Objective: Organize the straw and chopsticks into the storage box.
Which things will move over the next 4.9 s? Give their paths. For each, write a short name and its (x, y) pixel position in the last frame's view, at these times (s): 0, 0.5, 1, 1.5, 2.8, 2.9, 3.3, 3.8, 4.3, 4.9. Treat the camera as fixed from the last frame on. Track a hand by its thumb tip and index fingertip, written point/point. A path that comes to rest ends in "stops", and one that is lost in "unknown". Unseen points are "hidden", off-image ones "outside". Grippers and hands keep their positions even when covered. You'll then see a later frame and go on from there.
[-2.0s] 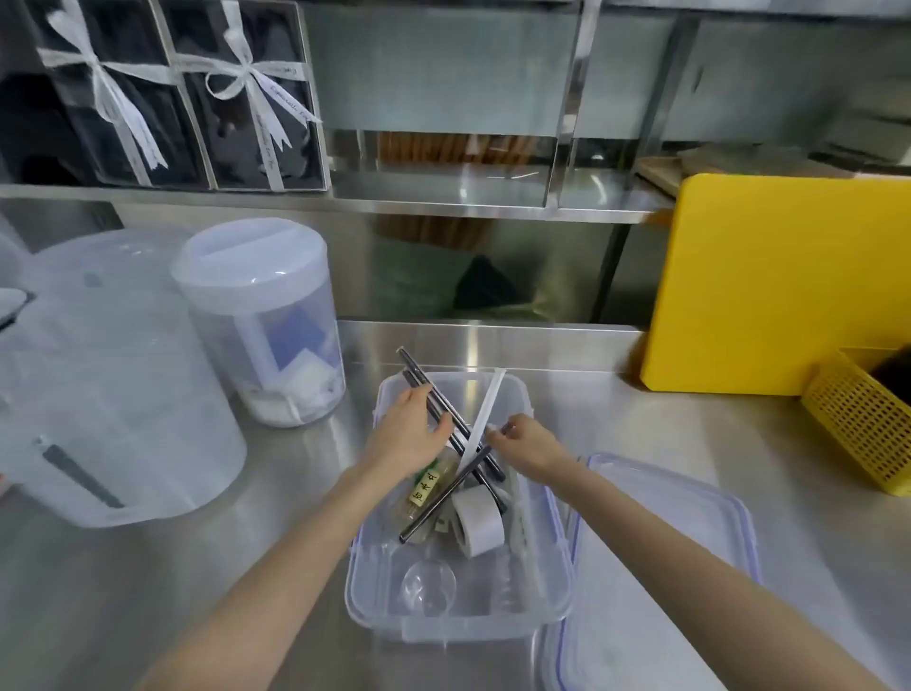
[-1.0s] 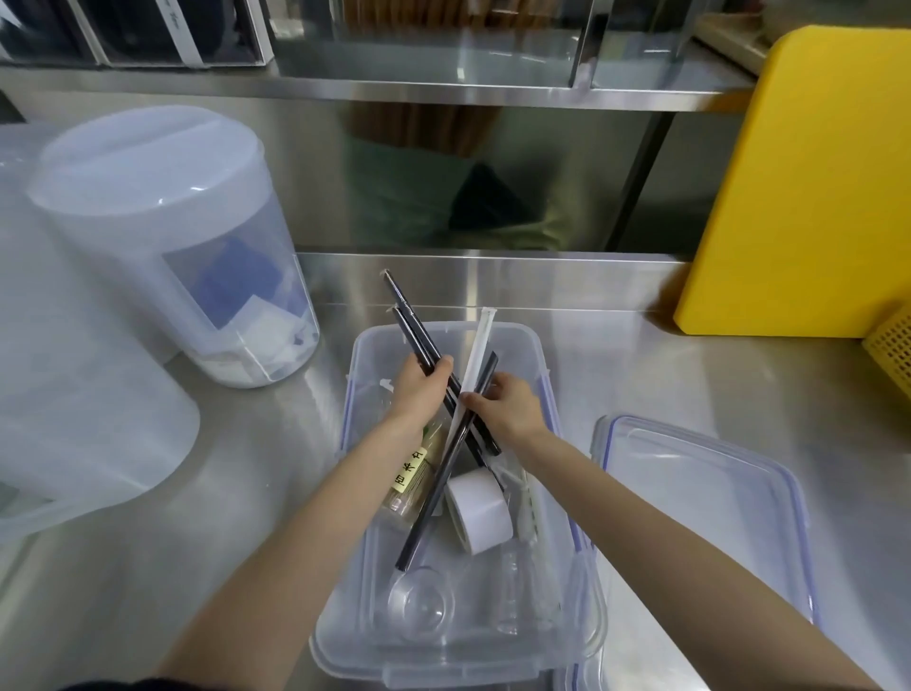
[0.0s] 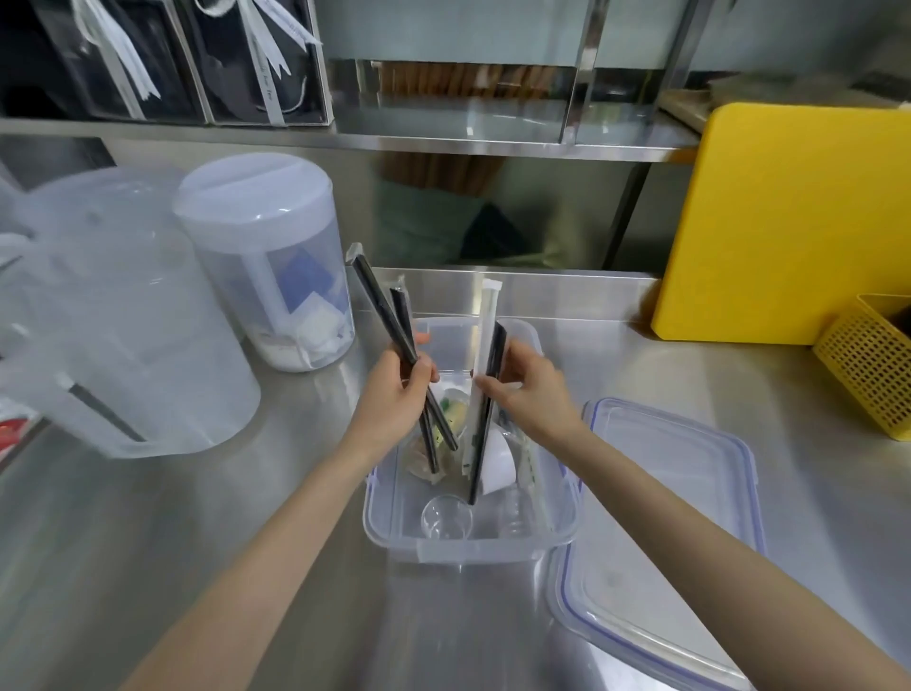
bundle of wrapped straws and chopsticks: (413, 363) (451, 406) (465, 421) (445, 423) (418, 417) (418, 417) (414, 421) (411, 425) (382, 403) (377, 399)
white paper-wrapped straws: hidden hidden hidden hidden (500, 492) (506, 492) (487, 419) (454, 357) (421, 396) (474, 334)
left hand: (424, 353)/(430, 333) (453, 394)/(461, 360) (475, 410)/(474, 376) (461, 401)/(470, 390) (440, 388)/(446, 393) (438, 388)/(445, 393) (436, 388)/(443, 389) (432, 385)/(436, 387) (390, 352)/(400, 352) (392, 361)/(394, 352)
right hand: (477, 374)/(481, 360) (475, 391)/(474, 378) (476, 395)/(471, 374) (474, 392)/(463, 377) (490, 458)/(507, 447) (491, 461)/(507, 447) (497, 434)/(504, 438) (491, 402)/(486, 421) (447, 434)/(452, 440) (477, 363)/(476, 381)

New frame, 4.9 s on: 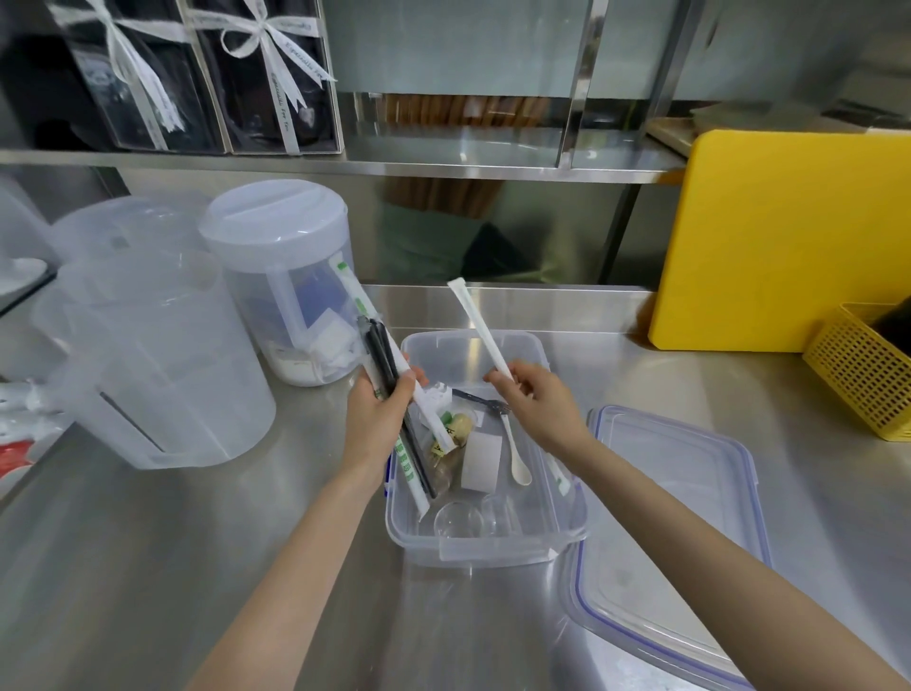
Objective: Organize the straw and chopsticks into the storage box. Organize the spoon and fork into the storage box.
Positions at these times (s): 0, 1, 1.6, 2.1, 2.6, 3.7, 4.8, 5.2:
bundle of wrapped straws and chopsticks: (399, 403) (422, 426) (418, 437) (422, 437) (413, 430) (531, 398) (530, 441) (534, 456)
white paper-wrapped straws: (487, 342) (439, 413) hidden hidden hidden hidden hidden hidden
left hand: (412, 368)/(414, 359) (441, 396)/(440, 392) (443, 392)/(440, 402) (445, 411)/(440, 402) (427, 396)/(414, 403) (530, 358)/(530, 347) (537, 412)/(527, 400) (539, 429)/(530, 422)
right hand: (491, 369)/(489, 386) (425, 418)/(421, 421) (406, 467)/(409, 424) (409, 456)/(410, 416) (401, 449)/(413, 418) (516, 410)/(531, 409) (547, 407)/(540, 385) (551, 403)/(538, 380)

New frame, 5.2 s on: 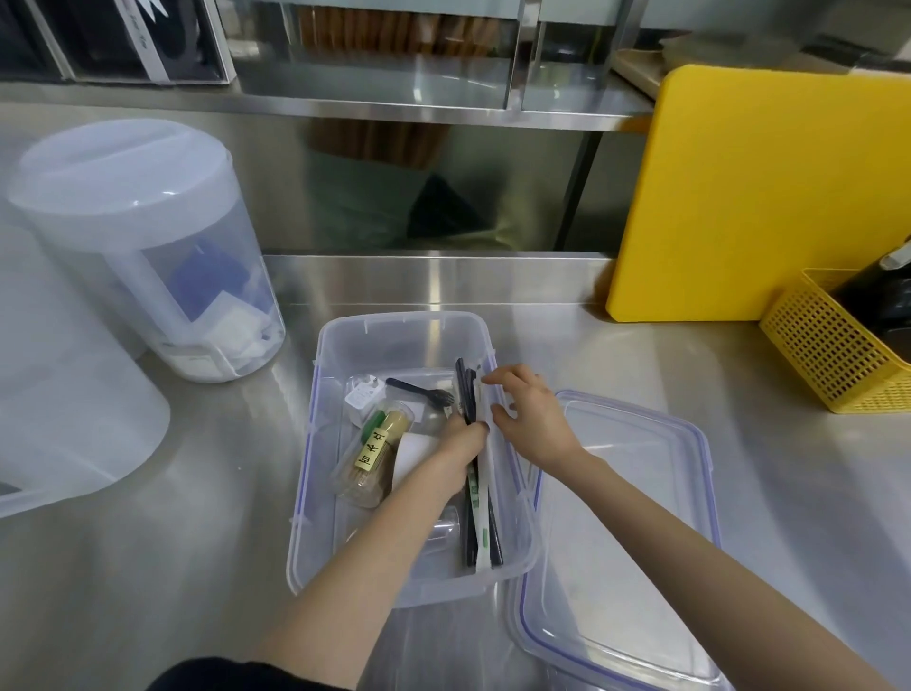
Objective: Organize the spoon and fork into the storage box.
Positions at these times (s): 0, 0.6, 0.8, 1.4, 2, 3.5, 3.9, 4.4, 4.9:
bundle of wrapped straws and chopsticks: (477, 463) (465, 479) stops
white plastic spoon: (454, 463) (454, 463) (454, 463) (454, 463) (446, 436) (428, 471) (473, 488) (482, 506) hidden
black plastic fork: (420, 392) (420, 392) (420, 392) (436, 395) (433, 376) (415, 451) (461, 444) (476, 487) hidden
left hand: (485, 427)/(477, 415) (433, 378)/(437, 356) (419, 377)/(426, 360) (419, 388)/(425, 380) (412, 366)/(423, 363) (432, 439)/(447, 435) (471, 468)/(487, 457) (483, 488)/(493, 472) (456, 460)/(467, 440)
right hand: (496, 402)/(481, 374) (457, 392)/(451, 374) (446, 393)/(448, 391) (446, 407)/(445, 396) (429, 385)/(440, 394) (467, 439)/(452, 418) (464, 431)/(470, 393) (488, 433)/(478, 423) (487, 436)/(474, 416)

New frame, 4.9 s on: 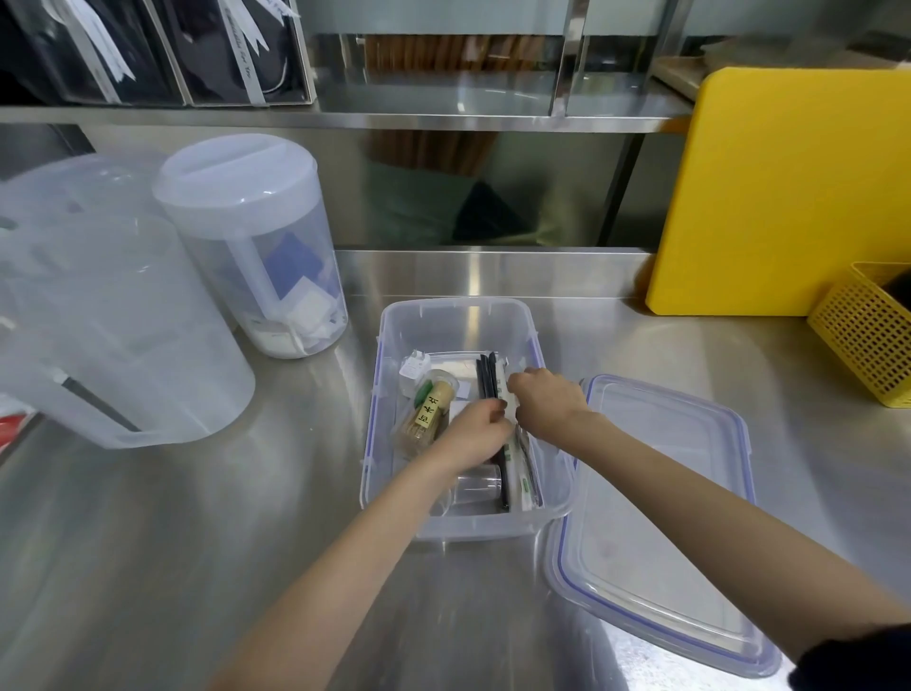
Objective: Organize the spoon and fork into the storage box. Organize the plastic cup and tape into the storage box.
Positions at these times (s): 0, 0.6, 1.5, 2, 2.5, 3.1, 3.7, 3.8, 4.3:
small clear plastic cup: (427, 493) (427, 492) (438, 477) (458, 443) (466, 457) (454, 441) (402, 407) (396, 405) (402, 410)
small clear plastic cup: (475, 487) (472, 479) (477, 442) (503, 376) (482, 423) (457, 433) (404, 402) stops
left hand: (502, 419)/(511, 407) (430, 460)/(437, 455) (429, 447)/(439, 446) (444, 434)/(451, 422) (463, 433)/(477, 434) (440, 425)/(451, 424) (379, 396)/(395, 390) (377, 395)/(391, 389) (380, 401)/(397, 398)
right hand: (530, 402)/(518, 387) (478, 478)/(452, 440) (474, 457)/(473, 402) (498, 389)/(518, 335) (482, 458)/(481, 390) (471, 439)/(459, 397) (466, 430)/(473, 371) (464, 427)/(470, 376) (467, 444)/(462, 385)

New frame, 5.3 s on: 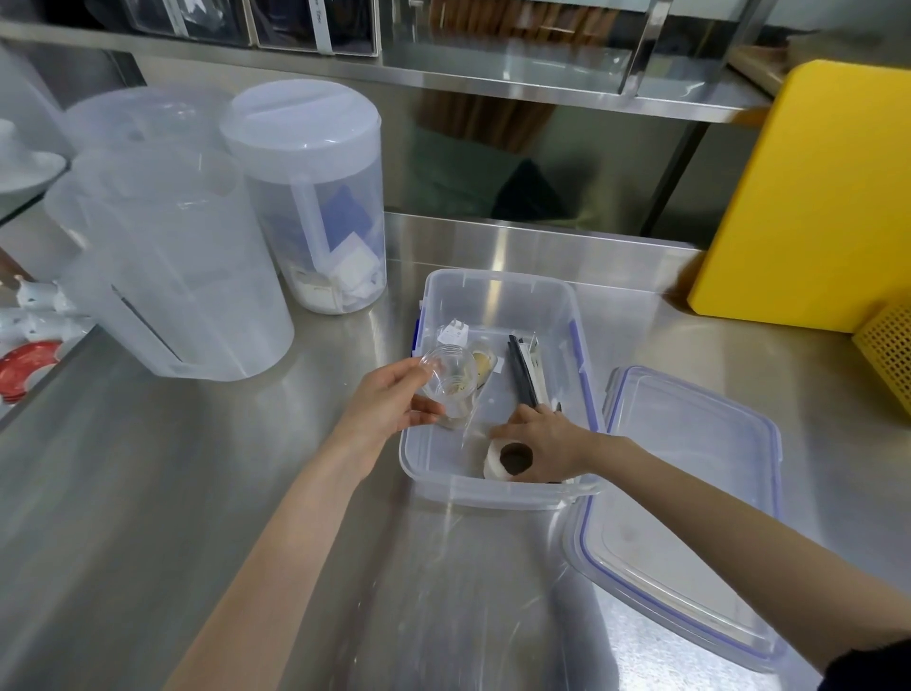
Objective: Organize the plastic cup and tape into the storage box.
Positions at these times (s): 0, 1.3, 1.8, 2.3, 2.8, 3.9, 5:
small clear plastic cup: (450, 382) (517, 403) stops
small clear plastic cup: (451, 379) (517, 403) stops
clear toothpick jar with yellow label: (468, 382) (468, 382) (474, 380) (472, 391) (460, 447) (471, 437) (471, 437)
small white packet: (453, 335) (453, 335) (453, 335) (453, 335) (453, 335) (477, 335) (474, 381)
left hand: (432, 365)/(447, 362) (502, 393)/(504, 381) (482, 369)/(484, 352) (477, 393)/(471, 357) (477, 433)/(468, 387) (460, 345)/(463, 323) (464, 382)/(481, 366)
right hand: (504, 477)/(484, 433) (533, 394)/(520, 379) (519, 369)/(517, 359) (482, 364)/(472, 352) (481, 395)/(460, 393) (471, 342)/(464, 326) (480, 390)/(479, 375)

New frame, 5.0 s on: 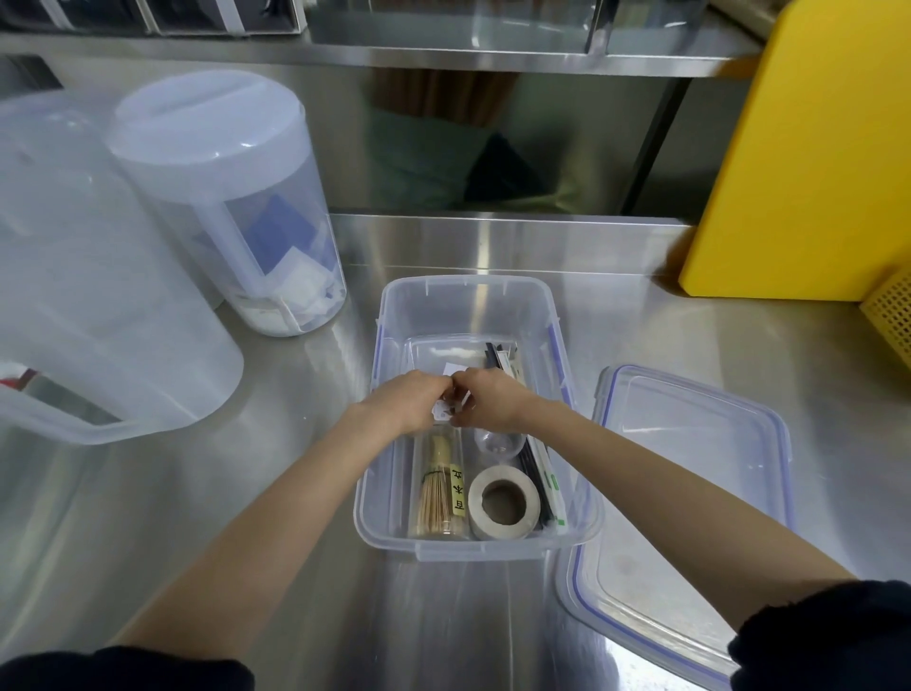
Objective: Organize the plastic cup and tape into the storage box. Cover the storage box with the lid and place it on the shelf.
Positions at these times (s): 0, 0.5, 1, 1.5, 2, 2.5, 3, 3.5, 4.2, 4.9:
clear box lid with blue seal: (683, 513) (683, 513) (683, 513) (678, 516) (690, 520) (741, 484) (603, 431) (486, 405) (478, 404) (479, 402)
left hand: (433, 409)/(452, 387) (480, 373)/(487, 340) (653, 445)/(646, 405) (647, 528)/(608, 457) (657, 539)/(620, 475) (688, 485)/(691, 420) (522, 451)/(515, 402) (393, 433)/(388, 392) (380, 428)/(379, 386) (383, 423)/(380, 389)
right hand: (452, 416)/(451, 397) (494, 369)/(488, 331) (730, 472)/(734, 435) (766, 574)/(795, 566) (793, 575)/(811, 558) (857, 547)/(849, 526) (714, 466)/(712, 433) (592, 418)/(583, 388) (568, 423)/(566, 392) (567, 429)/(587, 425)

